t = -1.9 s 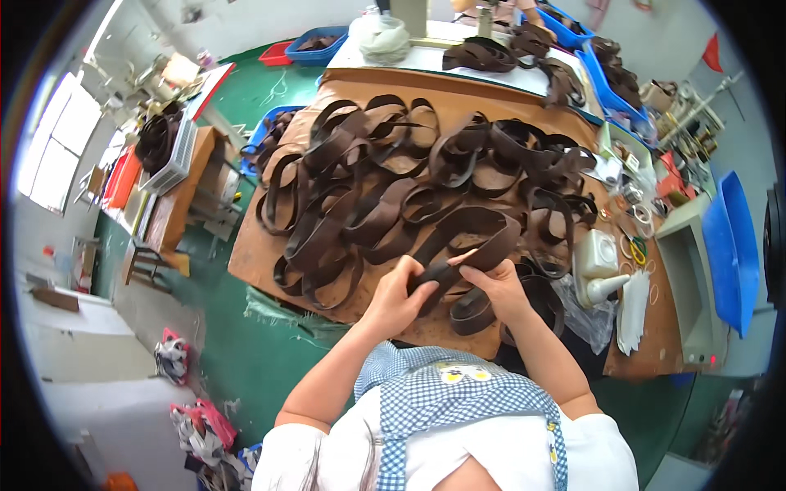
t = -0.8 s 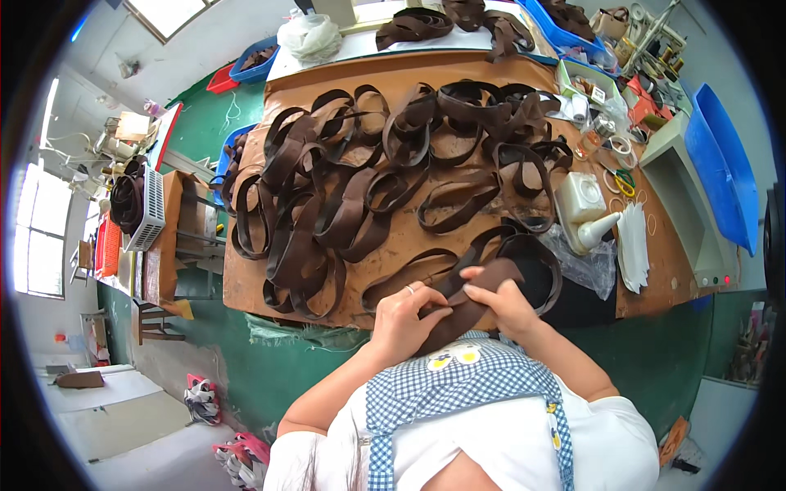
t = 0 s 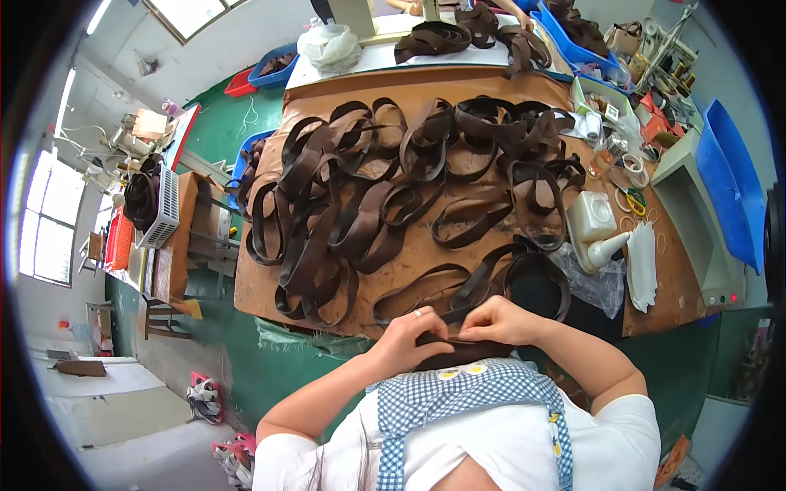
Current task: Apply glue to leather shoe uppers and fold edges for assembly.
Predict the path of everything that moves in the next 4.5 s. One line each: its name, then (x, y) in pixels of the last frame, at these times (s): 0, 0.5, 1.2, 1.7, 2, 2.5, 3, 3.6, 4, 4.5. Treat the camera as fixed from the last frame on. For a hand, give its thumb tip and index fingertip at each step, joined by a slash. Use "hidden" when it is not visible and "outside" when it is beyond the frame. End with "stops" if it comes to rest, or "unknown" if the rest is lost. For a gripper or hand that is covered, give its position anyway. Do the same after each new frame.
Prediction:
brown leather loop strip: (452, 344) (456, 342) (454, 341) (460, 340) (462, 336) (461, 330) (515, 198) (533, 200) (529, 211) (529, 211)
brown leather loop strip: (473, 221) (473, 221) (473, 221) (473, 221) (473, 221) (473, 221) (473, 221) (434, 231) (451, 288) (452, 279)
left hand: (449, 349)/(441, 339) (447, 346)/(443, 336) (439, 349)/(437, 341) (440, 340)/(435, 327) (440, 338)/(436, 325) (443, 335)/(440, 317) (469, 196)/(468, 184) (451, 266)/(454, 252) (444, 318)/(452, 298) (427, 300)/(424, 294)
right hand: (466, 338)/(463, 340) (453, 333)/(451, 335) (451, 341)/(448, 341) (457, 327)/(454, 329) (455, 327)/(453, 331) (454, 324)/(452, 324) (532, 249)/(531, 242) (514, 245)/(520, 230) (462, 282)/(456, 276) (462, 274)/(454, 264)

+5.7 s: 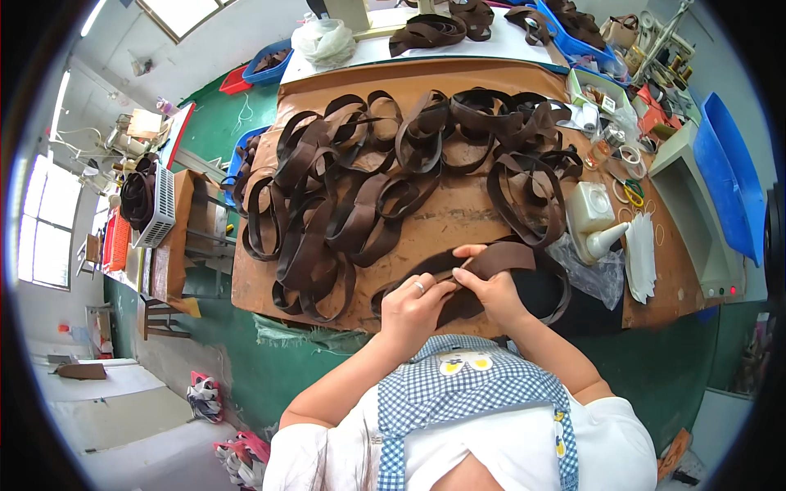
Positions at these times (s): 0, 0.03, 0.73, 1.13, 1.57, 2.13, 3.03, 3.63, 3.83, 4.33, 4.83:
brown leather loop strip: (526, 203) (526, 203) (526, 203) (526, 203) (526, 203) (526, 203) (526, 203) (526, 203) (526, 203) (526, 203) (515, 173)
brown leather loop strip: (479, 273) (481, 274) (472, 339) (466, 342) (469, 342) (474, 343) (475, 339) (464, 295) (470, 233) (538, 197) (508, 165)
brown leather loop strip: (399, 285) (399, 285) (399, 285) (399, 285) (399, 285) (399, 285) (399, 285) (399, 285) (399, 285) (432, 272) (417, 274)
left hand: (443, 294)/(447, 286) (447, 299)/(449, 290) (459, 341)/(454, 329) (448, 340)/(443, 328) (449, 341)/(446, 329) (443, 341)/(442, 330) (441, 338)/(435, 325) (430, 303)/(426, 296) (415, 251)/(413, 239) (427, 298)/(426, 275) (401, 303)/(396, 295)
right hand: (463, 268)/(460, 257) (466, 274)/(464, 262) (477, 325)/(476, 328) (457, 325)/(455, 327) (453, 328)/(450, 330) (451, 330)/(449, 330) (451, 325)/(450, 325) (456, 307)/(455, 302) (489, 275)/(491, 268) (544, 245)/(545, 221) (504, 222)/(510, 215)

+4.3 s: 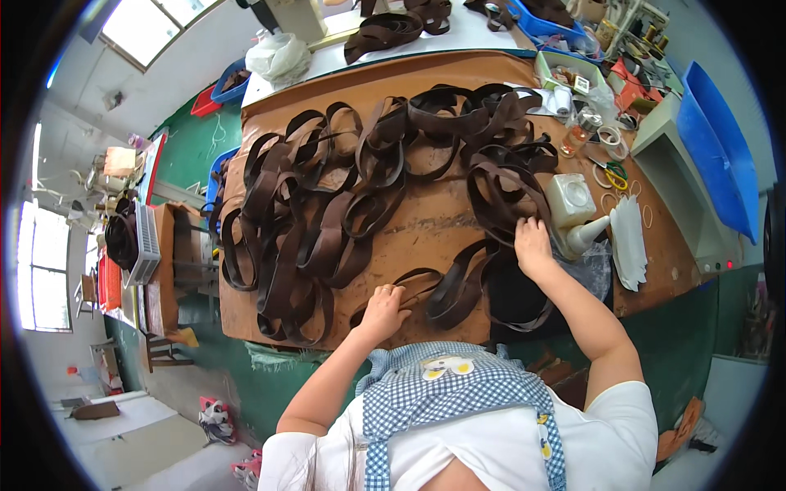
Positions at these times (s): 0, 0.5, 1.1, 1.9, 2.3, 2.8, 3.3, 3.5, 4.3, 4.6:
brown leather loop strip: (506, 203) (481, 179) (410, 224) stops
brown leather loop strip: (510, 199) (470, 177) (394, 236) stops
brown leather loop strip: (399, 295) (395, 293) (354, 291) (405, 261) (404, 259) (429, 284) (452, 338) (441, 356) (429, 351) (430, 356)
left hand: (407, 311)/(403, 288) (384, 317)/(378, 309) (342, 314)/(350, 306) (379, 297)/(370, 294) (386, 292)/(382, 287) (394, 322)/(399, 312) (424, 355)/(423, 347) (437, 360)/(435, 353) (417, 349)/(405, 339) (425, 356)/(416, 344)
right hand: (525, 244)/(523, 219) (475, 229)/(481, 222) (381, 283)/(379, 270) (397, 273)/(387, 268) (407, 251)/(396, 254) (413, 283)/(410, 276) (496, 339)/(484, 356) (451, 341)/(446, 341) (428, 336)/(427, 337) (428, 344)/(427, 344)

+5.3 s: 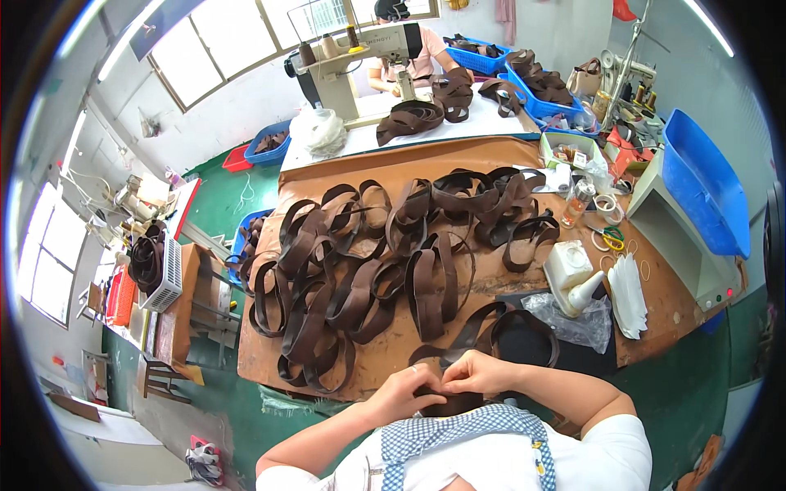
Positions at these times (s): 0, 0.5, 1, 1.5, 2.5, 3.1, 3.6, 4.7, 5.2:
brown leather loop strip: (447, 390) (438, 382) (440, 402) (439, 404) (467, 307) (499, 274) (487, 285) stops
brown leather loop strip: (378, 311) (378, 311) (378, 311) (378, 311) (378, 311) (402, 329) (410, 345) (406, 352) (406, 353)
left hand: (441, 401)/(435, 390) (431, 399)/(426, 390) (438, 407)/(431, 397) (430, 409)/(421, 399) (394, 332)/(389, 324) (396, 324)/(400, 316) (404, 360)/(397, 360) (414, 379)/(417, 386) (414, 383)/(417, 389)
right hand: (447, 390)/(444, 390) (446, 386)/(444, 386) (440, 395)/(439, 394) (439, 394)/(439, 395) (494, 305)/(493, 303) (486, 284)/(487, 273) (419, 363)/(412, 346) (424, 380)/(423, 378) (423, 374)/(426, 371)

